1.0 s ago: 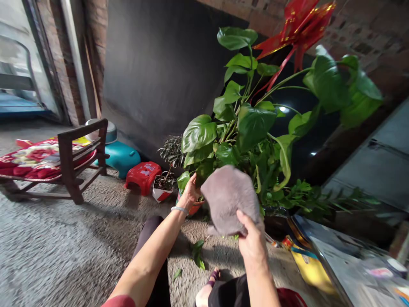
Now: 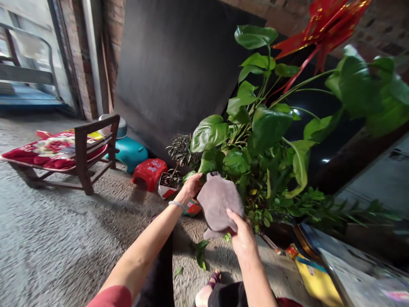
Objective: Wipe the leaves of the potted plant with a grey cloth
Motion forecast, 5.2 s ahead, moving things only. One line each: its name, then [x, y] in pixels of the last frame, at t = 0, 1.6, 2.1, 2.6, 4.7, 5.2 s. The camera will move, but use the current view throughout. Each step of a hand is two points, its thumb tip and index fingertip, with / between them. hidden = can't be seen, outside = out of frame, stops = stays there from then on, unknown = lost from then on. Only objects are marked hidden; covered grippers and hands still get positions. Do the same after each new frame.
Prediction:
grey cloth: [220, 204] [246, 193] [215, 212] [223, 206] [263, 213] [255, 215]
left hand: [204, 175]/[202, 174] [196, 145]/[194, 147] [203, 165]/[198, 165] [202, 169]/[198, 170] [257, 212]/[251, 199] [251, 217]/[246, 204]
right hand: [228, 207]/[230, 205] [255, 202]/[255, 198] [228, 211]/[229, 210] [229, 207]/[230, 206] unknown

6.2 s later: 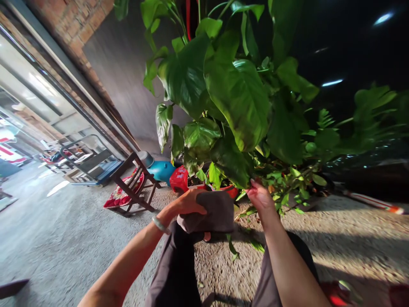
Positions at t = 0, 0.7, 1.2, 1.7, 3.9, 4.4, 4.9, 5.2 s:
grey cloth: [210, 211] [236, 171] [192, 140] [231, 181] [240, 214] [254, 178] [233, 196] [236, 179]
left hand: [206, 208]/[211, 195] [221, 177]/[222, 163] [184, 154]/[178, 140] [207, 188]/[209, 165] [243, 226]/[242, 203] [262, 179]/[261, 165] [234, 203]/[235, 187] [238, 181]/[237, 172]

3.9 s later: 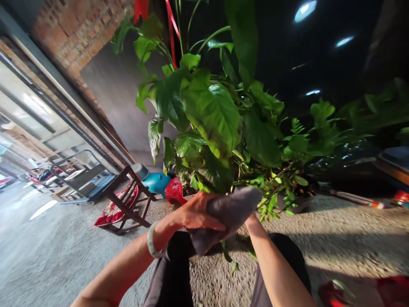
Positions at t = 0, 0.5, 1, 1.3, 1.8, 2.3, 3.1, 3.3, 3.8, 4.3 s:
grey cloth: [225, 217] [239, 183] [219, 201] [220, 184] [237, 209] [237, 204] [247, 173] [242, 189] [212, 205] [219, 211]
left hand: [227, 227]/[227, 206] [245, 183]/[245, 170] [219, 206]/[221, 192] [221, 186]/[221, 178] [241, 213]/[242, 203] [240, 211]/[241, 199] [256, 173]/[252, 166] [246, 195]/[246, 186] [213, 204]/[214, 194] [220, 214]/[221, 204]
right hand: [232, 185]/[228, 185] [224, 194]/[227, 197] unknown

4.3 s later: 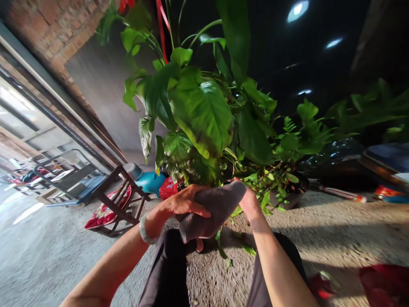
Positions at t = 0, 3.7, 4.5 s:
grey cloth: [212, 211] [189, 179] [214, 181]
left hand: [213, 214]/[215, 203] [191, 175]/[190, 177] [213, 179]/[211, 172]
right hand: [239, 183]/[235, 180] [219, 180]/[220, 181] [215, 181]/[219, 182]

